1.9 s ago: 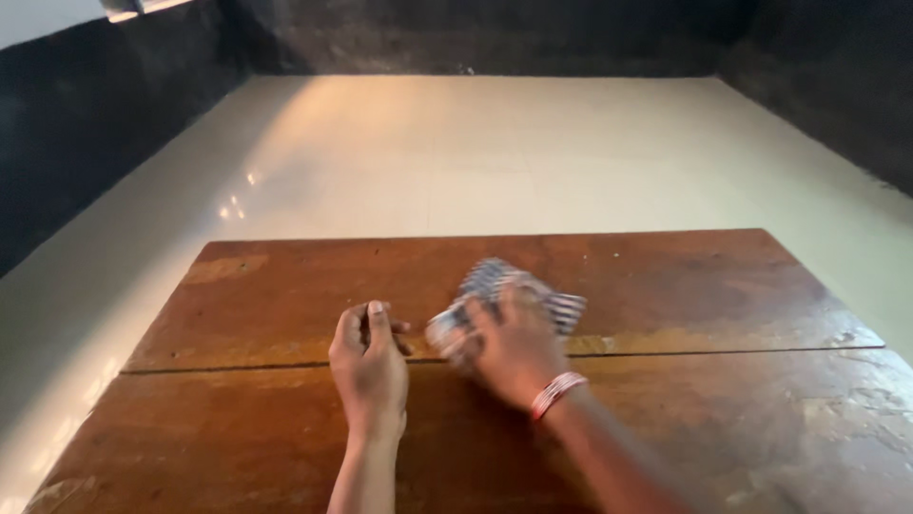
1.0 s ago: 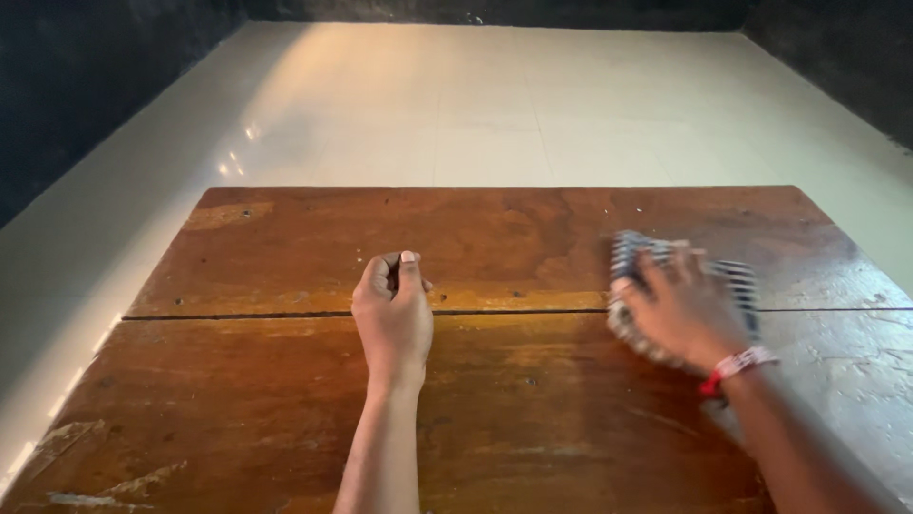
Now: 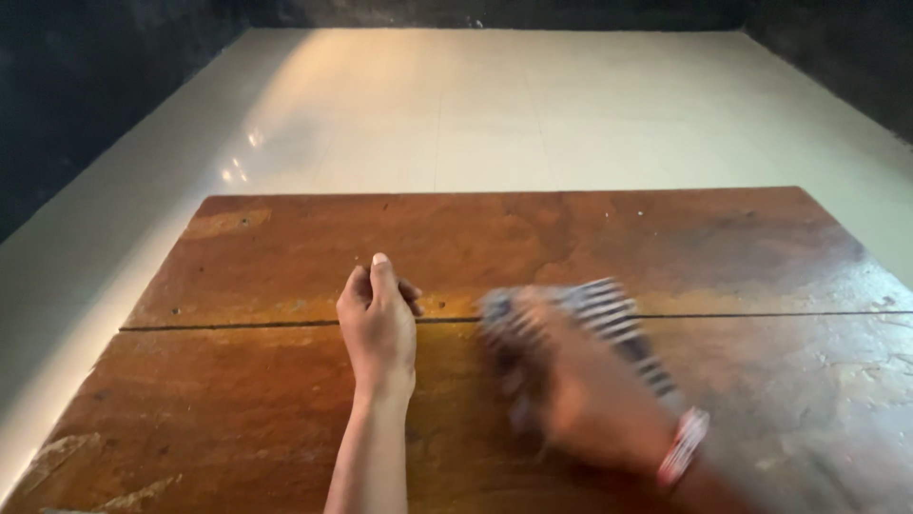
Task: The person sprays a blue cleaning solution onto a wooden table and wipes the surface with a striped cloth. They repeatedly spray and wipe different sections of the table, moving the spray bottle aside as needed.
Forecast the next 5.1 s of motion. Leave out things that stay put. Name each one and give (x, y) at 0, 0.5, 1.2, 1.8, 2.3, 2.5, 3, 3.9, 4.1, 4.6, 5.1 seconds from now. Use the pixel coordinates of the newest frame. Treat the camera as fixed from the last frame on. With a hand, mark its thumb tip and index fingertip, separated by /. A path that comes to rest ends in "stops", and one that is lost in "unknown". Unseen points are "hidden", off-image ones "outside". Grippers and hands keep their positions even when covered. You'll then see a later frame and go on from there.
black and white striped cloth: (573, 354) (744, 300) (609, 317) (513, 384) (686, 296) (538, 371) (698, 297) (659, 294) (681, 295) (503, 404) (484, 441)
left hand: (377, 258)/(399, 289) (389, 258)/(409, 293) (396, 266)/(414, 288) (401, 286)/(424, 283) (407, 287)/(431, 285) (407, 284)/(429, 281) (410, 275)/(396, 310) (320, 304)/(285, 356) (332, 311)/(301, 360) (344, 319)/(311, 363) (347, 318)/(318, 363)
right hand: (526, 386)/(517, 345) (671, 286)/(679, 276) (585, 324)/(578, 298) (458, 428)/(443, 364) (629, 300)/(637, 273) (497, 400)/(486, 336) (652, 294)/(663, 267) (623, 299)/(629, 290) (624, 306)/(630, 272) (499, 438)/(481, 380) (438, 505)/(414, 464)

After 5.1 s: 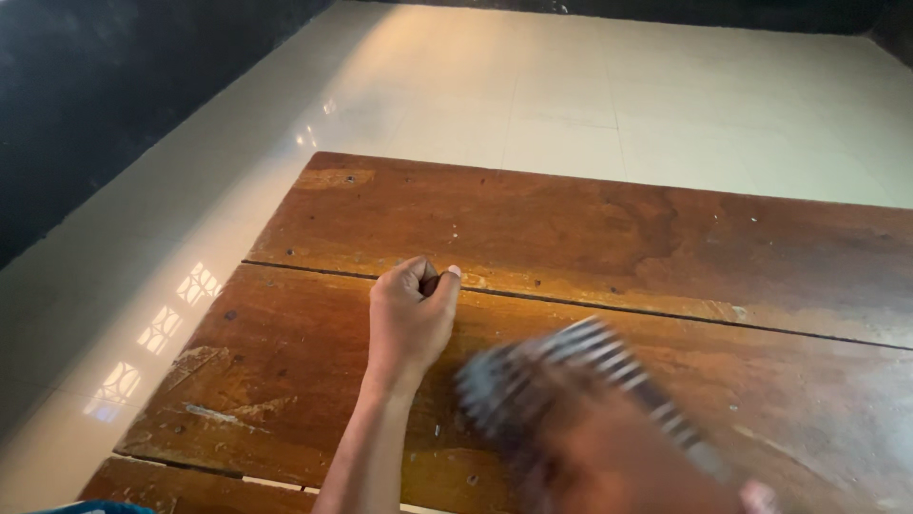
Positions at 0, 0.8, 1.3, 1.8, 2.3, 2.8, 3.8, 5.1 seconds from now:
black and white striped cloth: (573, 405) (566, 405) (753, 294) (524, 422) (692, 256) (549, 380) (545, 219) (312, 209)
left hand: (450, 270)/(423, 307) (452, 270)/(429, 304) (445, 267)/(419, 301) (441, 262)/(426, 292) (374, 237)/(371, 257) (378, 246)/(369, 290) (361, 266)/(350, 262) (362, 254)/(367, 250)
right hand: (524, 456)/(500, 415) (529, 475)/(515, 400) (699, 287)/(716, 254) (498, 490)/(465, 415) (624, 246)/(649, 215) (551, 415)/(524, 350) (515, 229)/(513, 202) (262, 230)/(268, 194)

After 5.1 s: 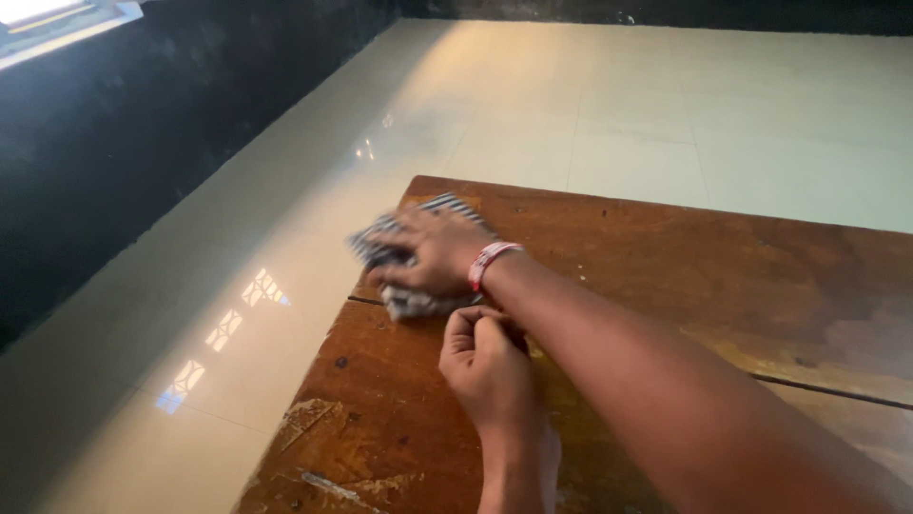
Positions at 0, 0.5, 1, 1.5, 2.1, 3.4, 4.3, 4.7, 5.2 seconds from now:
black and white striped cloth: (422, 254) (730, 248) (899, 333) (758, 506) outside outside outside outside outside
left hand: (493, 318)/(502, 316) (512, 322)/(516, 320) (527, 328)/(539, 334) (543, 338)/(561, 351) (553, 343)/(572, 352) (562, 352)/(584, 358) (558, 353)/(579, 361) (570, 356)/(586, 362) (907, 419)/(884, 411)
right hand: (374, 278)/(375, 235) (680, 234)/(696, 201) (819, 318)/(837, 291) outside/(708, 451) outside outside outside outside outside

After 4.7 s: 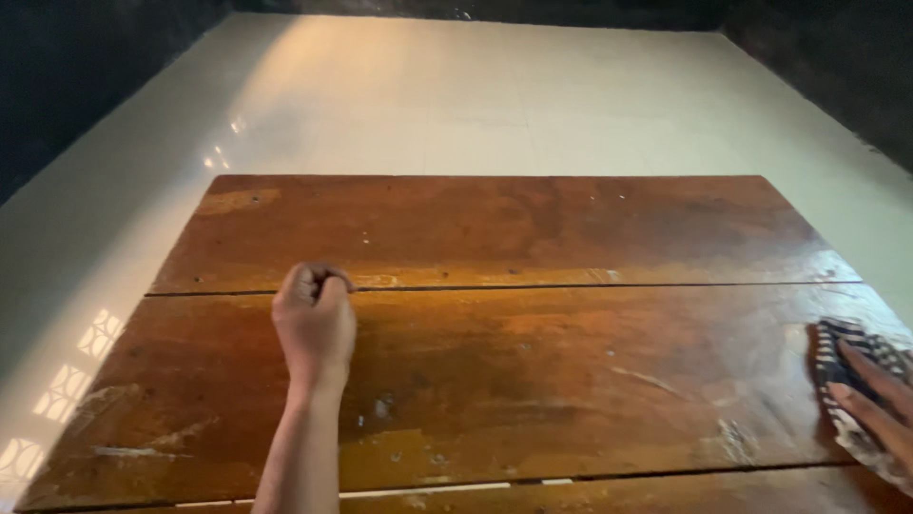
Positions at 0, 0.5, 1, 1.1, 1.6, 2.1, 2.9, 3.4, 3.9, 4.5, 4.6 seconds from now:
black and white striped cloth: (870, 391) (864, 470) (789, 313) (713, 292) (715, 246) (553, 239) (750, 215) (782, 311) (768, 433) (905, 487) (815, 508)
left hand: (331, 282)/(344, 283) (551, 270)/(545, 270) (534, 247)/(532, 254) (536, 247)/(533, 257) (523, 223)/(513, 220) (503, 217)/(494, 214) (536, 227)/(513, 218) (585, 299)/(563, 261) (566, 373)/(523, 312) (537, 434)/(486, 364) (534, 437)/(485, 367)
right hand: (827, 384)/(843, 348) (818, 513)/(805, 437) (726, 291)/(740, 263) (654, 278)/(661, 245) (672, 236)/(682, 212) (530, 237)/(517, 202) (721, 206)/(711, 199) (719, 292)/(736, 260) (705, 431)/(692, 362) (795, 446)/(810, 391) (714, 485)/(723, 411)

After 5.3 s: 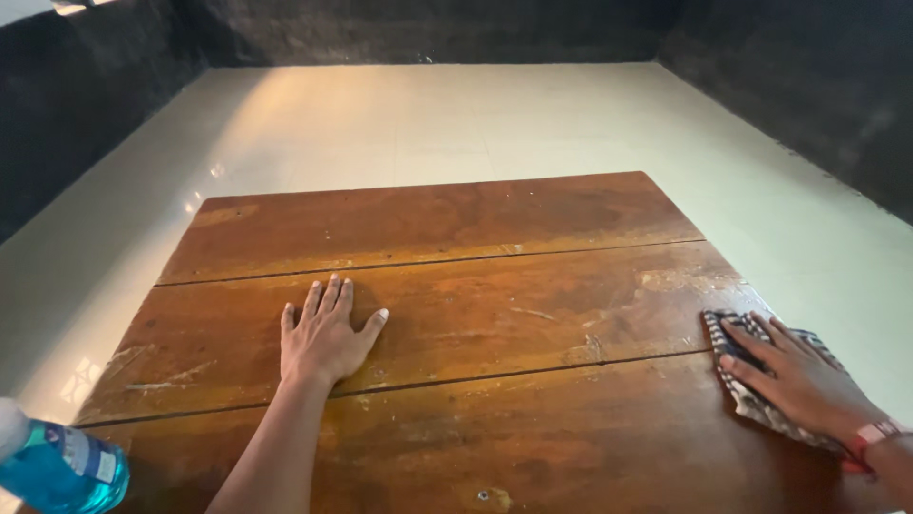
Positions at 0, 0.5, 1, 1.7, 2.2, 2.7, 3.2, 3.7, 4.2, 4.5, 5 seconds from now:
black and white striped cloth: (779, 374) (545, 331) (485, 344) (347, 300) (417, 311) (303, 293) (322, 316) (347, 324) (349, 330) (405, 318) (406, 313)
blue spray bottle: (34, 454) (34, 454) (34, 454) (34, 454) (34, 454) (34, 454) (34, 454) (34, 454) (36, 407) (112, 346) (178, 188)
left hand: (384, 314)/(344, 278) (374, 314)/(337, 280) (392, 300)/(370, 295) (413, 287)/(373, 253) (469, 307)/(448, 272) (349, 280)/(332, 245) (382, 306)/(348, 265) (116, 200)/(35, 156) (7, 284)/outside (108, 229)/(65, 244) (187, 107)/(162, 121)
right hand: (720, 365)/(728, 326) (494, 323)/(503, 290) (580, 278)/(575, 261) (602, 289)/(604, 276) (599, 287)/(604, 273) (599, 291)/(604, 277) (598, 289)/(604, 275) (552, 291)/(557, 268) (381, 348)/(375, 322) (453, 324)/(435, 297) (454, 301)/(449, 280)

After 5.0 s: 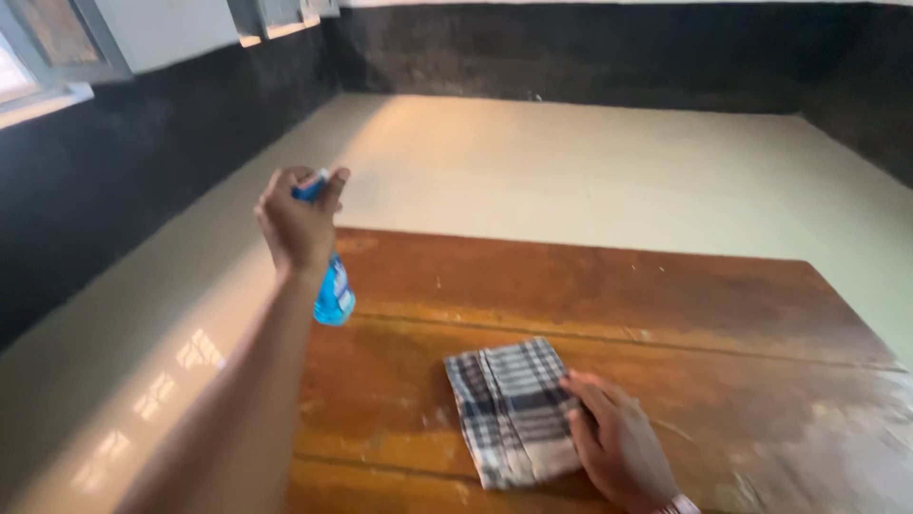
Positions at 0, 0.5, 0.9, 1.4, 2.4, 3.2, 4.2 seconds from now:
black and white striped cloth: (516, 411) (516, 411) (516, 411) (516, 411) (470, 451) (406, 395) (395, 375)
blue spray bottle: (325, 257) (361, 242) stops
left hand: (345, 171)/(320, 182) (382, 165)/(354, 174) (374, 237)/(339, 225) (363, 304)/(342, 291) (371, 342)/(363, 336) (274, 302)/(270, 300) (257, 310)/(264, 323)
right hand: (576, 412)/(572, 383) (567, 421)/(574, 393) (567, 421)/(577, 388) (587, 424)/(579, 384) (445, 501)/(430, 441) (365, 438)/(367, 375) (359, 350)/(396, 337)

